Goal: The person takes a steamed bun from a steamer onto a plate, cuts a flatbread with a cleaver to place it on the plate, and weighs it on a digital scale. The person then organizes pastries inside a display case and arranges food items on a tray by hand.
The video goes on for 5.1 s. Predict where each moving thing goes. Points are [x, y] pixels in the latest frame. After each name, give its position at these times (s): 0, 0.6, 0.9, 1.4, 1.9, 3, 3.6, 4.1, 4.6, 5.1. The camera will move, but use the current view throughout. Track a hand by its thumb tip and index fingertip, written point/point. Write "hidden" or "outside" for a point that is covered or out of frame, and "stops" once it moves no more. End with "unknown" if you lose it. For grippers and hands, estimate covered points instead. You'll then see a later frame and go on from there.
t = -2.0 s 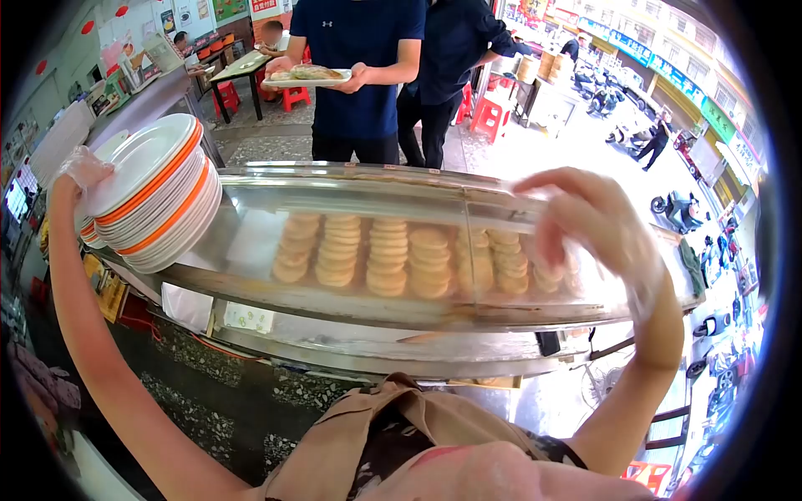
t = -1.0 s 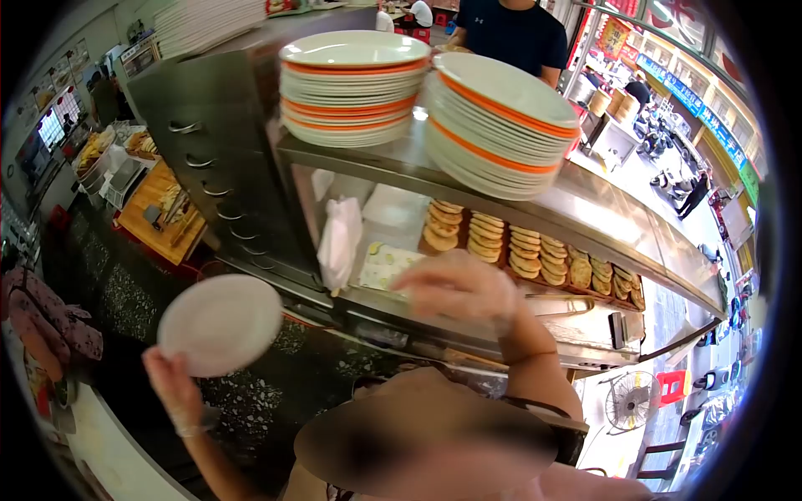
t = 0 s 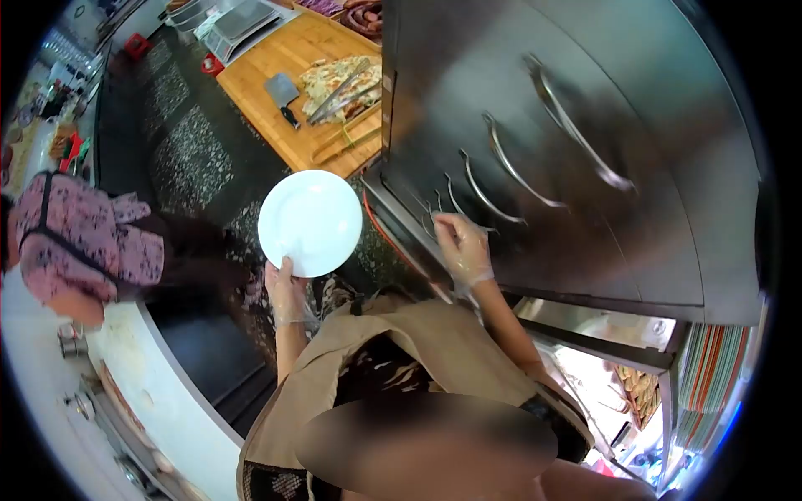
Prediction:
white plate: [309, 223] [288, 102] [306, 79] [336, 110] [342, 138] [302, 123] [288, 116] [294, 131] [286, 119] [285, 65]
pleated steamed bun: hidden hidden hidden [414, 227] [353, 137] [323, 126] [307, 113] [317, 136] [300, 127] [305, 61]
pale steamed bun: hidden hidden hidden [326, 232] [326, 232] [283, 109] [280, 102] [274, 118] [276, 156] [330, 229]
steel steamer drawer of large buns: [486, 194] [499, 202] [437, 213] [493, 199] stops
left hand: [286, 255]/[284, 244] [256, 112]/[265, 103] [268, 92]/[280, 83] [285, 97]/[307, 91] [304, 118]/[326, 117] [275, 120]/[299, 115] [265, 111]/[287, 112] [268, 127]/[293, 124] [258, 112]/[281, 111] [248, 75]/[264, 67]
right hand: [441, 228]/[439, 221] [471, 166]/[481, 185] [383, 238]/[387, 257] [389, 233]/[431, 214] [341, 185]/[398, 161] [264, 127]/[294, 93] [264, 118]/[289, 87] [258, 133]/[284, 104] [255, 164]/[304, 132] [301, 232]/[349, 217]

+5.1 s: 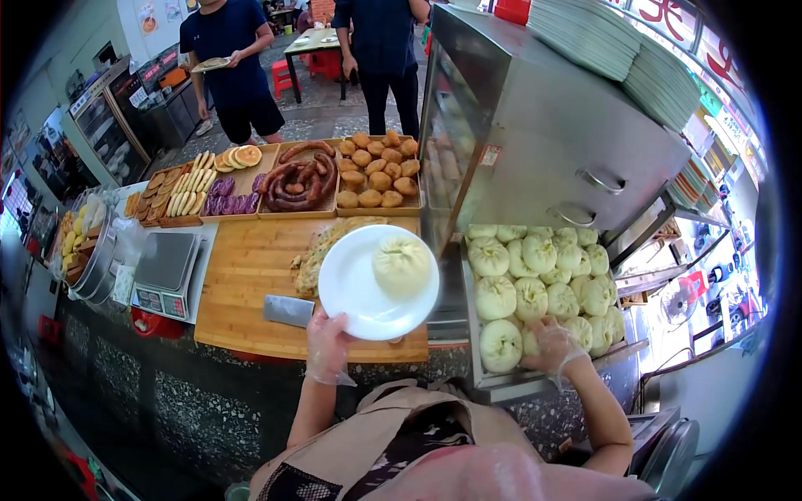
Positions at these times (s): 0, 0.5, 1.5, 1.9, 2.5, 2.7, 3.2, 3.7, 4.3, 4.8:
white plate: [378, 282] [385, 274] [348, 295] [370, 300] [375, 284] [360, 294] [351, 301] [377, 307] [397, 313] [531, 327]
pleated steamed bun: [401, 266] [406, 256] [355, 269] [379, 277] [388, 263] [372, 271] [363, 279] [394, 289] [417, 301] [547, 325]
steel steamer drawer of small buns: hidden hidden [503, 298] [496, 298] [497, 307] [496, 308] [494, 306] [494, 301] [489, 299] [563, 300]
left hand: [346, 317]/[347, 298] [351, 307]/[352, 288] [327, 333]/[317, 318] [354, 337]/[342, 323] [355, 327]/[348, 307] [341, 337]/[334, 315] [334, 344]/[324, 323] [350, 345]/[347, 325] [366, 342]/[366, 324] [506, 329]/[508, 318]
right hand: [524, 363]/[533, 328] [524, 362]/[534, 321] [510, 294]/[517, 287] [487, 311]/[493, 304] [485, 339]/[491, 337] [478, 338]/[485, 338] [474, 334]/[481, 336] [473, 323]/[480, 326] [468, 305]/[472, 307] [557, 303]/[538, 309]

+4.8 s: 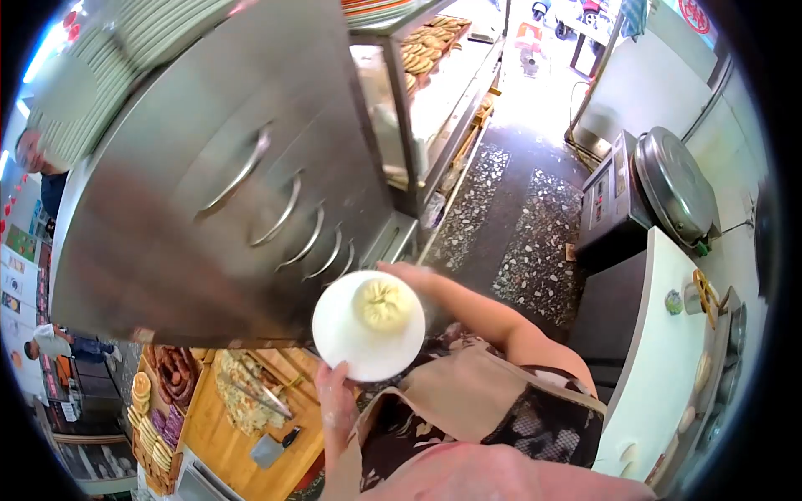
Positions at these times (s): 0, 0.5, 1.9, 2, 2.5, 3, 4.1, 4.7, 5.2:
white plate: [368, 326] [504, 118] [503, 53] [504, 54] [515, 47] [513, 65] [234, 438] [215, 426] [215, 426]
pleated steamed bun: [382, 304] [519, 115] [514, 50] [515, 51] [523, 46] [512, 56] [235, 429] [218, 419] [218, 419]
oblong golden flatbread: hidden hidden [412, 20] [415, 19] [443, 10] [527, 89] outside [232, 475] [235, 480]
cleaver with black handle: [271, 448] [271, 448] [271, 448] [271, 448] [271, 448] [271, 448] [271, 448] [265, 450] [229, 479]
left hand: [344, 363]/[340, 344] [485, 116]/[484, 111] [417, 25]/[407, 17] [421, 21]/[410, 16] [447, 15]/[440, 4] [536, 100]/[528, 85] outside [251, 480]/[227, 487] [254, 489]/[236, 492]
right hand: [376, 265]/[372, 283] [528, 104]/[515, 109] [519, 43]/[513, 43] [519, 43]/[512, 44] [526, 38]/[520, 40] [502, 43]/[499, 53] [220, 415]/[225, 421] [279, 449]/[261, 444] [240, 484]/[234, 478]

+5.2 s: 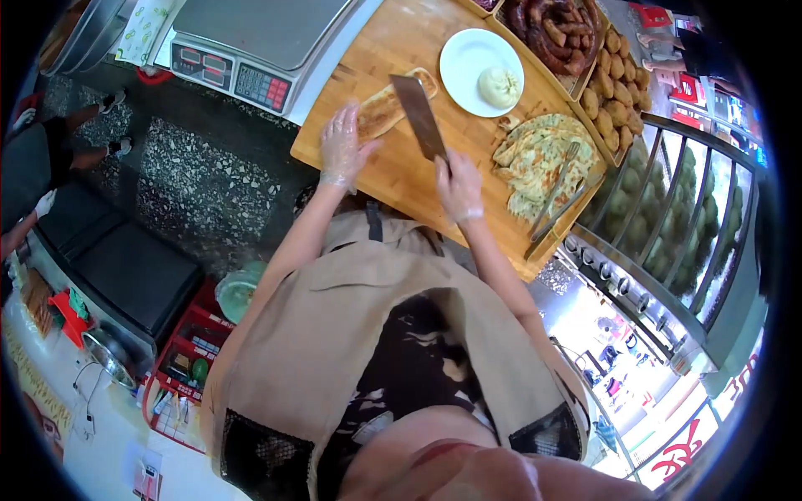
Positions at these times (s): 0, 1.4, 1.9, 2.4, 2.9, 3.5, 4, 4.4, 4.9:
oblong golden flatbread: [390, 105] [407, 91] [408, 89] [420, 76] [495, 51] [474, 63] [486, 62] [481, 61] [464, 51]
cleaver with black handle: [420, 119] [422, 95] [462, 127] [414, 116] [494, 95] [462, 165] [455, 160] stops
left hand: [378, 142]/[355, 104] [400, 110]/[390, 85] [399, 114]/[373, 73] [430, 101]/[429, 66] [502, 70]/[497, 44] [446, 66]/[435, 57] [475, 81]/[455, 43] [472, 89]/[463, 45] [312, 113]/[312, 68]
right hand: [439, 163]/[442, 145] [442, 133]/[452, 135] [456, 154]/[459, 152] [399, 133]/[399, 134] [481, 110]/[480, 111] [475, 200]/[492, 185] [492, 153]/[495, 149] [481, 109]/[483, 101] [482, 106]/[492, 97]

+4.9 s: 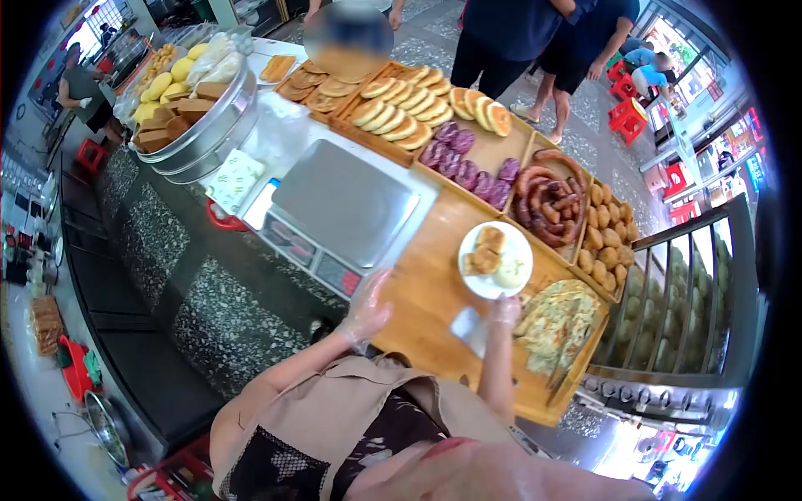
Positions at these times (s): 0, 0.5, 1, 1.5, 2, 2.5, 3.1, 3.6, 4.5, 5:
white plate: [495, 259] [400, 217] [380, 201] stops
pleated steamed bun: [511, 269] [419, 228] [398, 206] stops
oblong golden flatbread: [485, 252] [386, 206] [366, 191] stops
left hand: [385, 304]/[386, 271] [223, 256]/[217, 233] [223, 244]/[224, 224] [278, 198]/[293, 186] [317, 158]/[325, 107] [261, 196]/[268, 172] [351, 242]/[366, 228] [442, 315]/[464, 310] [204, 212]/[191, 187] [184, 182]/[201, 171]
right hand: [500, 291]/[507, 283] [407, 252]/[413, 246] [403, 238]/[408, 248] [345, 411]/[343, 409] [337, 422]/[333, 420] [447, 402]/[444, 401] [444, 427]/[438, 427] [518, 404]/[512, 403] [194, 275]/[200, 276] [173, 248]/[180, 250]

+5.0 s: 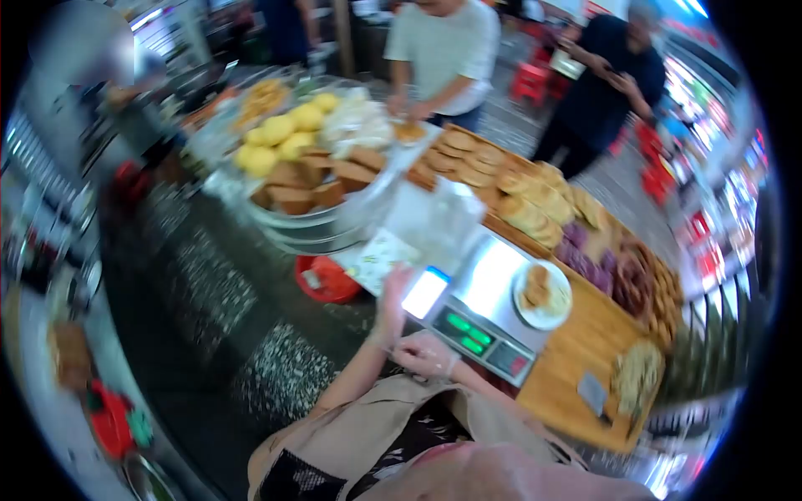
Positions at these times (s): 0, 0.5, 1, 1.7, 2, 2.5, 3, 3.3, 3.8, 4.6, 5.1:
left hand: [393, 276]/[401, 262] [498, 299]/[494, 290] [503, 301]/[496, 302] [482, 283]/[480, 285] [440, 255]/[437, 256] [435, 255]/[431, 257] [438, 259]/[434, 261] [430, 256]/[427, 258] [403, 236]/[403, 237] [365, 192]/[365, 186] [366, 196]/[367, 186]
right hand: [398, 356]/[404, 357] [455, 265]/[493, 220] [521, 245]/[521, 243] [506, 276]/[503, 279] [523, 290]/[550, 296] [523, 301]/[543, 292] [526, 311]/[536, 300] [530, 311]/[538, 299] unknown

